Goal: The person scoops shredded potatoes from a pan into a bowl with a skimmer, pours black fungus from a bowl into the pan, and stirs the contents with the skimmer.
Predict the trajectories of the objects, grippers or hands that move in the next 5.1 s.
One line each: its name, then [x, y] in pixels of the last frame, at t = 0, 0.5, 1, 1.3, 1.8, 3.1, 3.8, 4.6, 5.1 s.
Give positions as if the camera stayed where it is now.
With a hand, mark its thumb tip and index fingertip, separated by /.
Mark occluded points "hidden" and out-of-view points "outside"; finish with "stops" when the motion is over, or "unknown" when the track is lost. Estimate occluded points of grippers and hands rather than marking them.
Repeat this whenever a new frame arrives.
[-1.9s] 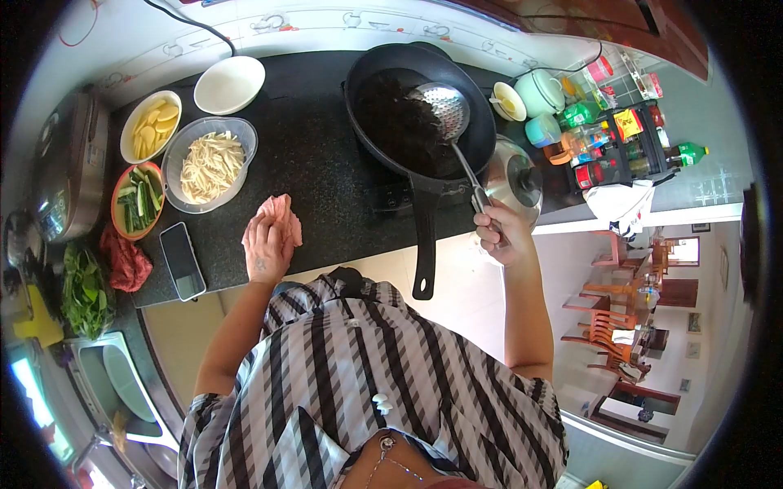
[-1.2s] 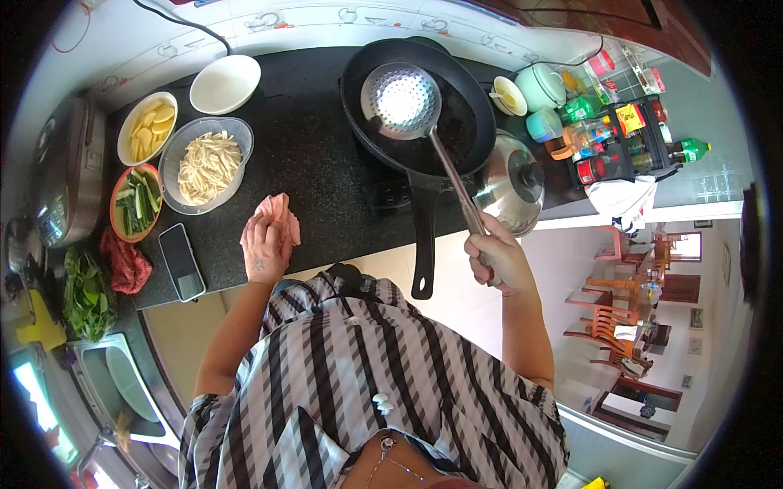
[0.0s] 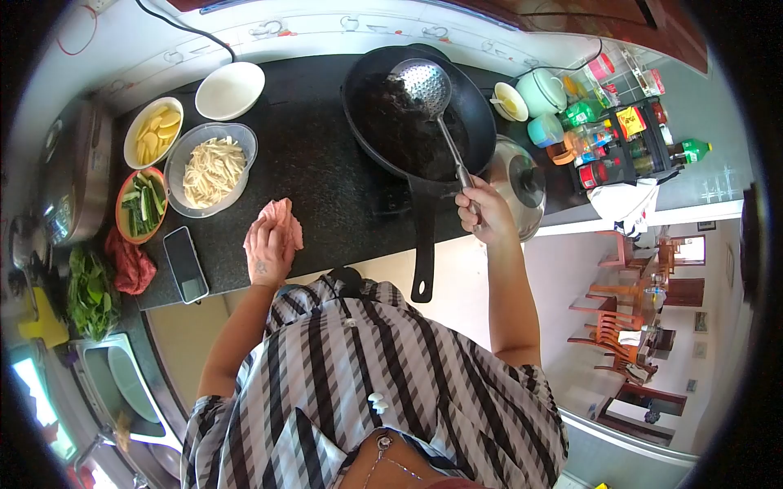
steel perforated skimmer: [440, 120] [428, 133] [494, 119] [483, 142] [451, 158] [456, 131] [416, 155] [447, 166] [456, 159]
left hand: [290, 242]/[282, 225] [291, 242]/[283, 226] [289, 242]/[281, 224] [289, 242]/[281, 224] [289, 242]/[280, 224] [289, 242]/[280, 227] [289, 228]/[285, 215] [402, 142]/[399, 136] [405, 128]/[401, 119]
right hand: [467, 189]/[465, 180] [463, 216]/[454, 200] [505, 197]/[502, 180] [511, 219]/[507, 210] [504, 238]/[495, 229] [475, 197]/[475, 191] [463, 222]/[449, 210] [471, 248]/[465, 234] [473, 246]/[467, 231]

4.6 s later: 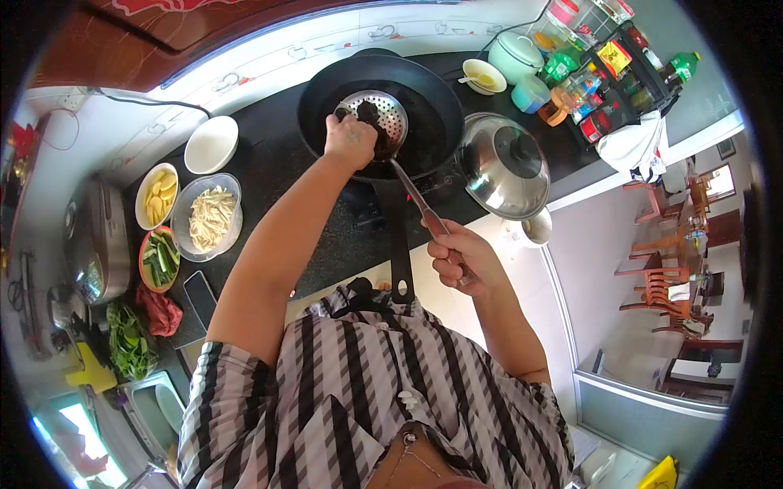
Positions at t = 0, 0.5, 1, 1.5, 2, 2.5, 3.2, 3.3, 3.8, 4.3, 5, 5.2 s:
steel perforated skimmer: [394, 160] [400, 151] [415, 132] [389, 148] [421, 88] [381, 117] [372, 126] [395, 109] [428, 128] [372, 141] [433, 137] [450, 128]
left hand: [365, 149]/[363, 145] [362, 135]/[358, 128] [354, 139]/[354, 123] [283, 217]/[279, 203] [281, 257]/[271, 239] [281, 259]/[271, 241] [280, 258]/[269, 241] [281, 258]/[270, 241] [282, 259]/[271, 240] [280, 256]/[272, 243] [229, 159]/[231, 155] [242, 155]/[245, 154]
right hand: [441, 237]/[433, 225] [443, 235]/[435, 221] [441, 236]/[438, 211] [439, 215]/[436, 206] [449, 175]/[450, 151] [447, 210]/[445, 175] [427, 185]/[424, 175] [441, 175]/[436, 164] [467, 199]/[463, 186] [433, 221]/[426, 203] [479, 253]/[472, 223] [491, 250]/[485, 220]

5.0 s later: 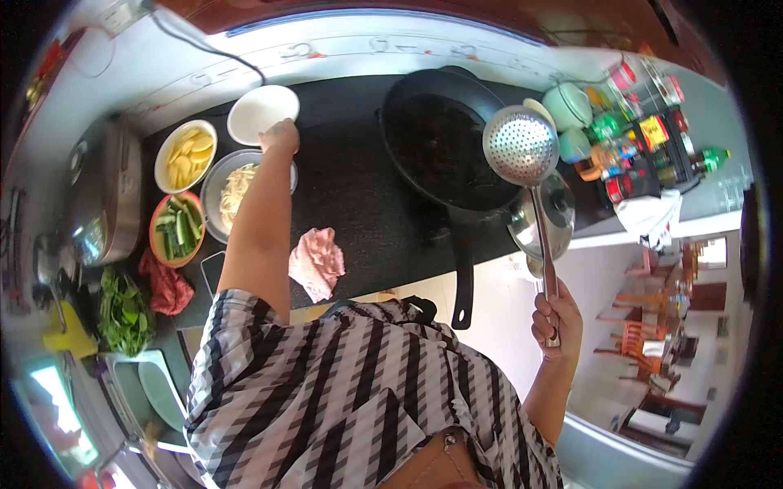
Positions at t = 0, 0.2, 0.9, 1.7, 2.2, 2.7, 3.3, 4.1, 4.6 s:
steel perforated skimmer: [535, 187] [552, 184] [534, 151] [483, 189] [497, 192] [507, 197] [508, 196] [504, 197] [506, 186]
empty white bowl: [263, 114] [280, 118] [314, 127] stops
left hand: [287, 134]/[288, 130] [303, 134]/[304, 133] [340, 245]/[347, 224] [355, 223]/[360, 211] [435, 142]/[437, 141] [443, 137]/[441, 133] [434, 133]/[427, 125] [440, 139]/[431, 132] [427, 146]/[433, 126]
right hand: [553, 295]/[547, 268] [564, 295]/[558, 268] [533, 226]/[533, 214] [517, 238]/[518, 239] [517, 259]/[509, 248] [514, 268]/[502, 256] [512, 270]/[505, 259] [510, 270]/[498, 254] [505, 268]/[496, 249]

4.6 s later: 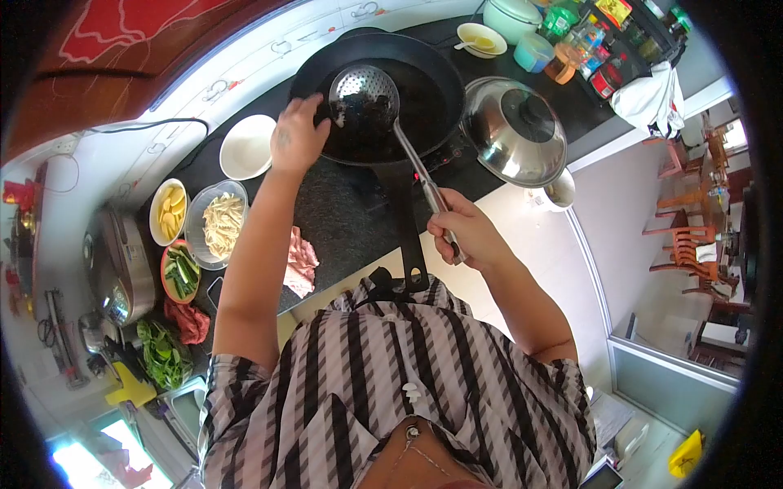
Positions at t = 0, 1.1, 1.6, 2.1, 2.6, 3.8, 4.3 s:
steel perforated skimmer: [396, 126] [411, 112] [424, 68] [367, 72] [258, 158] stops
pink cloth: [300, 263] [297, 256] [297, 257] [294, 257] [294, 259] [304, 256] [300, 184]
left hand: [324, 123]/[320, 102] [298, 270]/[275, 244] [291, 262]/[281, 244] [290, 265]/[276, 248] [290, 266]/[278, 252] [303, 266]/[286, 244] [313, 188]/[293, 166]
right hand: [435, 218]/[426, 198] [458, 197]/[450, 176] [460, 196]/[465, 157] [396, 170]/[379, 150] [263, 194]/[252, 201] [285, 216]/[285, 214] [501, 239]/[488, 225]

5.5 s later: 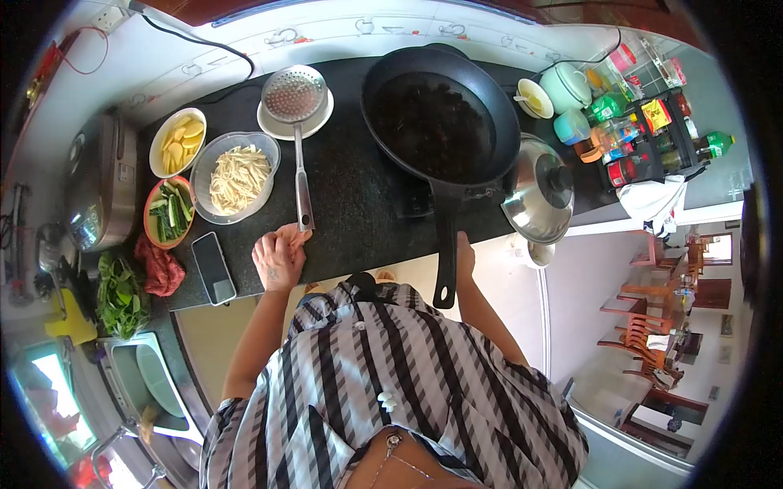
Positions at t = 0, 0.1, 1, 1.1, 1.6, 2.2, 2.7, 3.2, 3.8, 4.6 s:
steel perforated skimmer: [297, 126] [297, 126] [297, 126] [297, 126] [297, 126] [297, 126] [297, 126] [297, 126] [325, 106] [440, 134]
right hand: [449, 240]/[451, 237] [451, 240]/[453, 237] [450, 234]/[453, 240] [451, 234]/[453, 241] [452, 239]/[459, 237] [449, 236]/[453, 241] [526, 199]/[522, 193] [287, 191]/[289, 205] [359, 194]/[341, 186] [474, 197]/[473, 192]

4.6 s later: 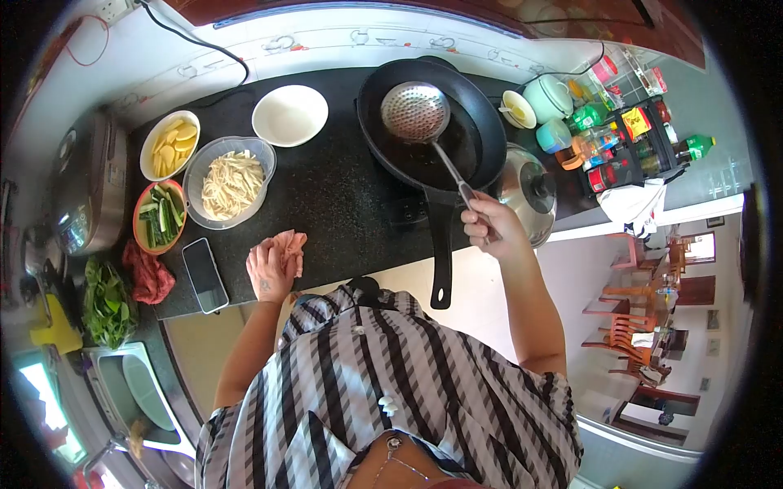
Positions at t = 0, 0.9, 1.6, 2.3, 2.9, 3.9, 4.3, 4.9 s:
steel perforated skimmer: [434, 143] [456, 158] [459, 138] [480, 126] [440, 133] [470, 158] [438, 162] [494, 132]
right hand: [473, 201]/[472, 196] [500, 233]/[490, 220] [492, 201]/[489, 193] [494, 211]/[493, 186] [473, 194]/[466, 183] [499, 245]/[497, 222] [490, 247]/[478, 223] [505, 203]/[505, 189]

